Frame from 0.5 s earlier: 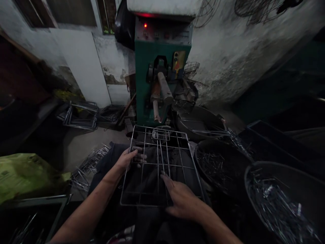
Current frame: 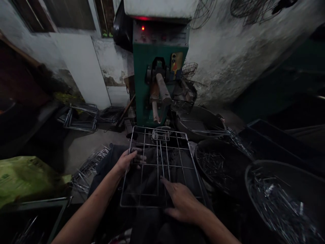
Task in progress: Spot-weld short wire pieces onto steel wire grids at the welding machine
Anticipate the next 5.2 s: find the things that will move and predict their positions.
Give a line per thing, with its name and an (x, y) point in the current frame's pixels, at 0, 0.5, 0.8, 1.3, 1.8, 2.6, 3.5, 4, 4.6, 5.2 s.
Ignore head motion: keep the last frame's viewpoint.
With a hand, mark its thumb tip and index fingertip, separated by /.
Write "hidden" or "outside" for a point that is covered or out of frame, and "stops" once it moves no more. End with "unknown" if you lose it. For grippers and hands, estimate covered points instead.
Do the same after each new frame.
framed steel wire grid: (160, 165) (160, 165) (160, 166) (160, 166) (161, 161) (159, 159) (162, 143) (163, 143) (155, 128) (144, 114)
long narrow wire handle: (164, 164) (163, 165) (163, 165) (163, 165) (163, 160) (161, 157) (163, 141) (163, 141) (158, 126) (147, 111)
left hand: (139, 151)/(139, 151) (138, 151)/(139, 151) (138, 152)/(139, 151) (138, 152)/(139, 151) (137, 151)/(137, 149) (134, 148)/(134, 146) (139, 134)/(139, 133) (140, 135)/(140, 133) (135, 125)/(135, 122) (129, 112)/(128, 109)
right hand: (168, 212)/(160, 180) (168, 213)/(162, 182) (168, 214)/(161, 184) (169, 212)/(162, 182) (170, 205)/(160, 181) (167, 204)/(158, 181) (167, 176)/(160, 159) (171, 177)/(163, 158) (173, 146)/(171, 141) (162, 124)/(160, 118)

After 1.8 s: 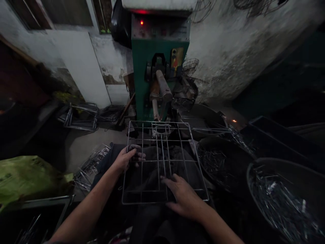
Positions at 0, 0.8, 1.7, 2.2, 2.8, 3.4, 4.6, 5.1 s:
framed steel wire grid: (161, 160) (160, 158) (162, 142) (164, 142) (156, 127) (144, 112) hidden hidden
long narrow wire handle: (164, 159) (162, 156) (163, 140) (163, 140) (158, 124) (147, 109) hidden hidden
left hand: (137, 150)/(138, 148) (134, 147)/(135, 145) (139, 133)/(139, 132) (140, 134)/(140, 132) (135, 124)/(135, 121) (129, 111)/(128, 108) unknown
right hand: (171, 205)/(161, 180) (168, 203)/(159, 180) (168, 175)/(161, 158) (172, 176)/(163, 157) (174, 145)/(172, 140) (163, 123)/(161, 117) outside unknown

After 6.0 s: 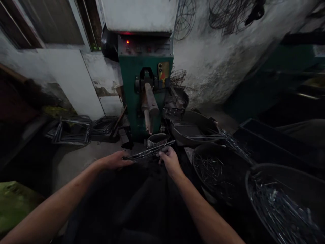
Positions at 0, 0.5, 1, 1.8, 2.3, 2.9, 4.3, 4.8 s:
framed steel wire grid: (148, 152) (143, 149) (141, 146) (140, 145) (140, 145) (143, 143) hidden hidden
short wire piece: (160, 152) (157, 145) (154, 140) (152, 136) (152, 136) (154, 134) hidden hidden
left hand: (133, 163)/(129, 165) (130, 162)/(127, 164) (129, 158)/(125, 161) (128, 155)/(125, 157) (131, 155)/(128, 160) (136, 154)/(133, 158) unknown
right hand: (160, 152)/(163, 151) (155, 144)/(159, 145) (153, 140)/(157, 141) (151, 137)/(155, 137) (150, 136)/(152, 139) (154, 134)/(154, 135) unknown

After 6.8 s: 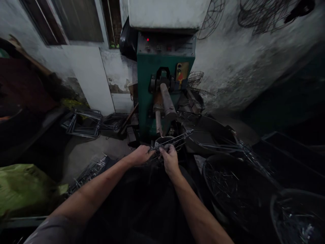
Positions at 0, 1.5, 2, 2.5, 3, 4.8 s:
short wire piece: (161, 148) (166, 143) (166, 146) (164, 145) (161, 141) hidden
left hand: (155, 150)/(152, 158) (159, 143)/(156, 151) (162, 140)/(158, 148) (163, 142)/(159, 149) (158, 139)/(155, 143) unknown
right hand: (160, 148)/(166, 150) (166, 144)/(169, 143) (165, 148)/(164, 145) (159, 150)/(158, 146) (158, 144)/(159, 142) unknown

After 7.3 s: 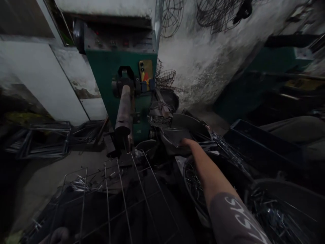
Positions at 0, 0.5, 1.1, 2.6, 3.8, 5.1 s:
open-ended steel wire grid: hidden hidden outside outside (119, 237) (118, 240)
rectangular steel wire frame: hidden (190, 147) (231, 170) outside (119, 237) (115, 238)

